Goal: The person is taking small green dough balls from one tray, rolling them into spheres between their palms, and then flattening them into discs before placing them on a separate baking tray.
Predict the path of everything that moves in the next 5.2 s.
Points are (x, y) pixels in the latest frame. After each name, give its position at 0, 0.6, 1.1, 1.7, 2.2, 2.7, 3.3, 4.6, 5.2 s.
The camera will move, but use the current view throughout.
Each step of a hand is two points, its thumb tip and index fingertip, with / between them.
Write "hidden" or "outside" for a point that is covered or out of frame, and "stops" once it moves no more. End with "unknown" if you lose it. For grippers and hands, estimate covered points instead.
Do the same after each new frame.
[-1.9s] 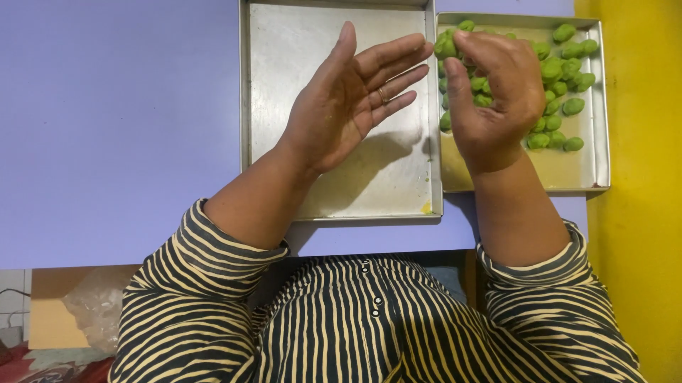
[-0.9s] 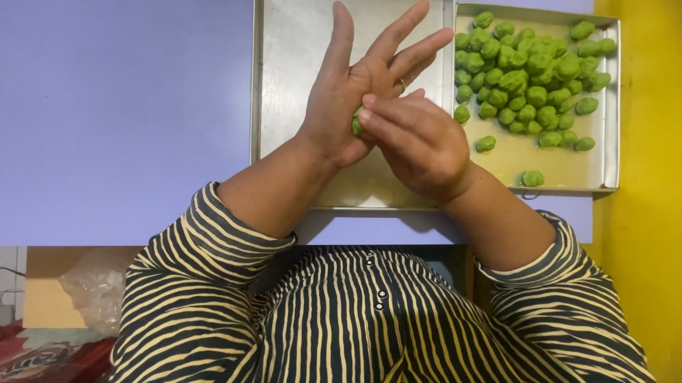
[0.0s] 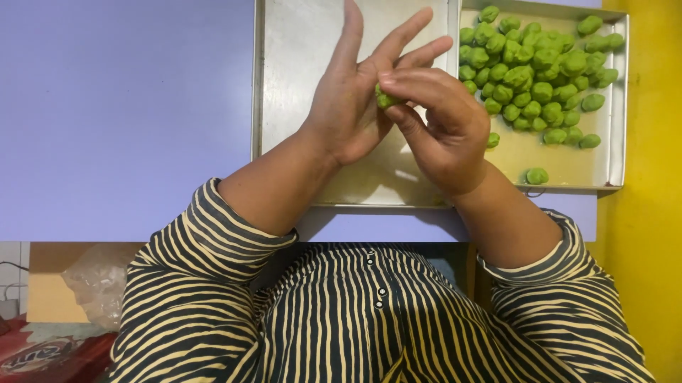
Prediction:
green dough ball: (386, 97) (401, 90) (407, 89) (410, 81) (416, 76) (414, 75) (420, 65) (370, 111) (384, 89)
left hand: (346, 9)/(434, 14) (306, 1)/outside outside (278, 1)/outside outside outside outside (308, 7)/outside (311, 4)/outside
right hand: (387, 108)/(386, 86) (401, 99)/(370, 82) (403, 102)/(360, 93) (414, 84)/(357, 85) (420, 85)/(359, 85) (420, 81)/(356, 85) (430, 72)/(387, 50) (376, 117)/(360, 108) (395, 90)/(388, 78)

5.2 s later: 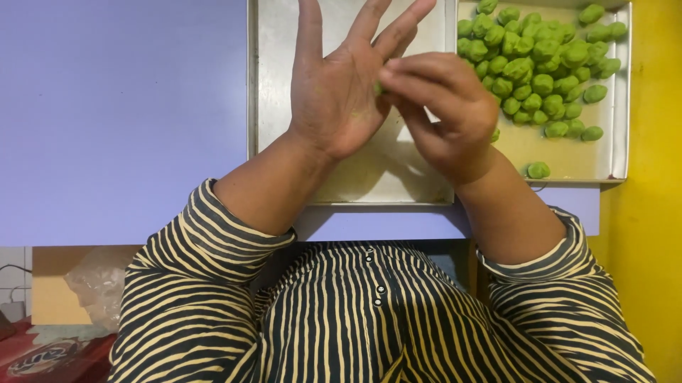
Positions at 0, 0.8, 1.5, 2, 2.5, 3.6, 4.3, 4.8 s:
green dough ball: (380, 87) (399, 85) (388, 100) (386, 108) (389, 105) hidden hidden (420, 76)
left hand: (304, 1)/outside outside outside outside outside outside outside outside
right hand: (391, 88)/(384, 76) (415, 98)/(364, 79) (388, 108)/(341, 100) (393, 126)/(338, 100) (394, 125)/(341, 95) (397, 128)/(344, 105) (423, 107)/(363, 77) (414, 80)/(413, 55)

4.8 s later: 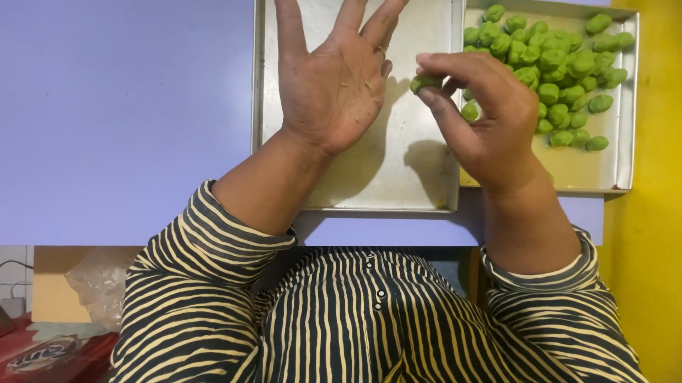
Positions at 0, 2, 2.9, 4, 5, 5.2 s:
green dough ball: (425, 84) (398, 121) (407, 83) hidden hidden hidden
left hand: outside outside (310, 25)/(367, 9) (323, 4)/outside outside (342, 9)/(429, 3)
right hand: (419, 88)/(418, 64) (407, 121)/(397, 119) (406, 94)/(407, 77) (359, 137)/(348, 92) (355, 161)/(351, 113) (353, 166)/(345, 112)

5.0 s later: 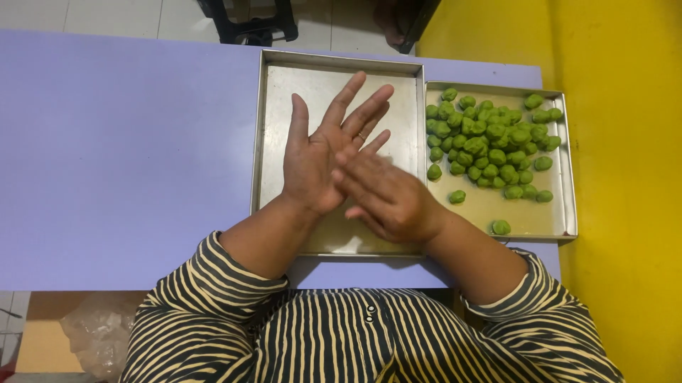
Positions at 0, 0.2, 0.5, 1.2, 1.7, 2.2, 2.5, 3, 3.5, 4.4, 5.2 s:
green dough ball: hidden hidden hidden (355, 158) (349, 164) (352, 162) (354, 161) (346, 159) (342, 164) (337, 172) (345, 160)
left hand: (297, 97)/(367, 77) (330, 106)/(395, 100) (304, 98)/(370, 80) (313, 98)/(382, 85) (304, 97)/(374, 79) (303, 97)/(372, 78) (315, 102)/(386, 91) (306, 96)/(372, 80) (309, 97)/(375, 81) (310, 98)/(374, 82) (302, 95)/(369, 77)
right hand: (341, 216)/(337, 180) (339, 220)/(333, 178) (340, 231)/(327, 196) (358, 191)/(354, 152) (353, 192)/(351, 164) (342, 221)/(337, 186) (356, 197)/(352, 154) (350, 204)/(348, 162) (344, 223)/(339, 180) (343, 231)/(333, 194) (348, 211)/(344, 174)

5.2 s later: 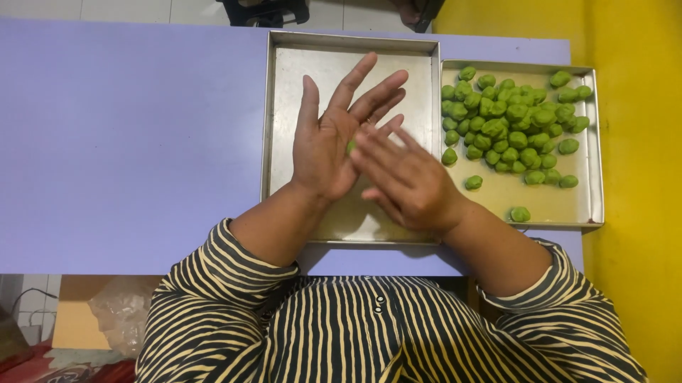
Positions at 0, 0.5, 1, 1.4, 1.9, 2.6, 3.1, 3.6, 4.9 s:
green dough ball: (354, 148) (349, 154) (349, 165) (348, 163) (348, 162) (347, 159) (353, 155) (359, 150) (360, 138)
left hand: (308, 80)/(378, 59) (312, 84)/(382, 65) (328, 90)/(399, 77) (327, 89)/(395, 77) (337, 91)/(406, 85) (311, 83)/(388, 67) (332, 89)/(404, 80) (332, 89)/(403, 80) (316, 82)/(385, 66)
right hand: (357, 200)/(352, 162) (352, 218)/(344, 177) (346, 224)/(339, 185) (351, 227)/(341, 187) (350, 214)/(342, 175) (358, 222)/(348, 182) (350, 216)/(344, 176) (360, 187)/(359, 146) (362, 182)/(363, 137)

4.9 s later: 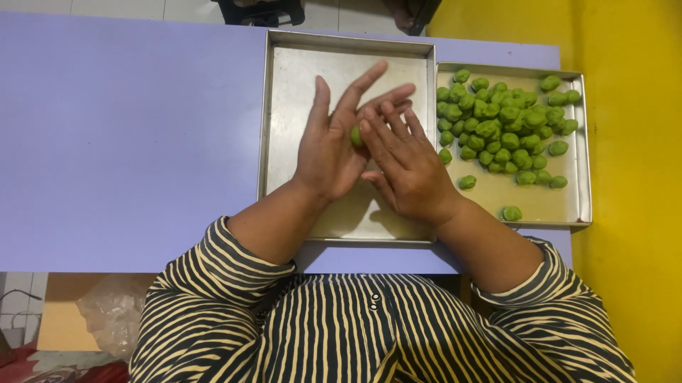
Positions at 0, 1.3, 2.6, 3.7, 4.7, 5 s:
green dough ball: (358, 136) (354, 141) (351, 149) (358, 141) (346, 154) (356, 138)
right hand: (360, 180)/(361, 136) (357, 189)/(357, 143) (354, 200)/(352, 159) (358, 184)/(361, 137) (351, 207)/(344, 174) (361, 185)/(360, 147)

